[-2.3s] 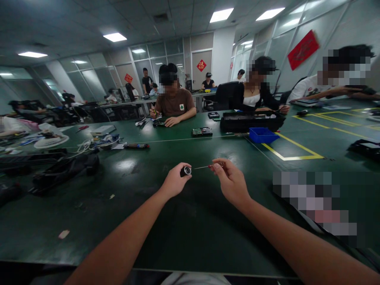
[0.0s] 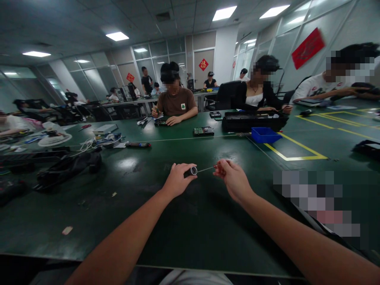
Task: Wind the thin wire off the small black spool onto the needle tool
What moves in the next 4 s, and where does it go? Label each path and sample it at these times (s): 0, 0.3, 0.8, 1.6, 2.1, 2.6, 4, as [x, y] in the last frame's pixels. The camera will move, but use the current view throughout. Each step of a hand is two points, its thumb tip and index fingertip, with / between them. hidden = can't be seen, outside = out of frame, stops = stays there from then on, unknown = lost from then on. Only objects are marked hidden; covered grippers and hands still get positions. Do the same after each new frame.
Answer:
black wristwatch with silver bezel: [192, 171] [193, 172] [192, 172] [192, 171] [191, 172] [191, 172] [182, 167]
left hand: [195, 175]/[197, 166] [196, 176]/[198, 166] [195, 176]/[197, 167] [195, 176]/[196, 166] [195, 177]/[196, 167] [194, 177]/[196, 167] [187, 166]/[190, 165]
right hand: [220, 158]/[217, 163] [218, 160]/[214, 163] [214, 164]/[212, 165] [213, 164]/[211, 166] [215, 164]/[213, 166] stops

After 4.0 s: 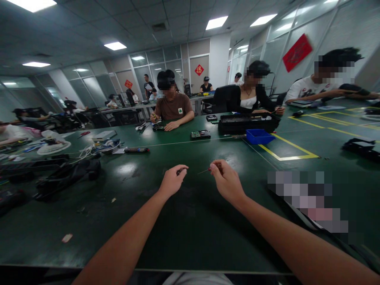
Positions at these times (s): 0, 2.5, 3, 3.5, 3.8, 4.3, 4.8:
black wristwatch with silver bezel: [180, 171] hidden hidden [84, 182] [132, 168] [189, 176] [186, 173]
thin precision screwdriver: [207, 170] [206, 171] [205, 172] [205, 173] [206, 172] [202, 179] [202, 171]
right hand: [212, 164]/[210, 167] [209, 166]/[207, 169] [209, 167]/[207, 170] [209, 167]/[208, 170] [210, 166]/[209, 169] [204, 172]/[204, 176] [209, 168]/[206, 167]

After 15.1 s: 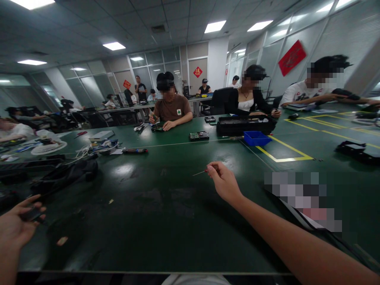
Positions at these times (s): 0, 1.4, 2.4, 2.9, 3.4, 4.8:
black wristwatch with silver bezel: [33, 214] hidden [189, 172] [189, 173] stops
thin precision screwdriver: [202, 172] [202, 172] [203, 181] [205, 170] stops
right hand: [209, 167]/[206, 169] [208, 167]/[205, 170] [205, 170]/[206, 177] [211, 165]/[208, 166] [206, 169]/[205, 172] [211, 164]/[209, 168]

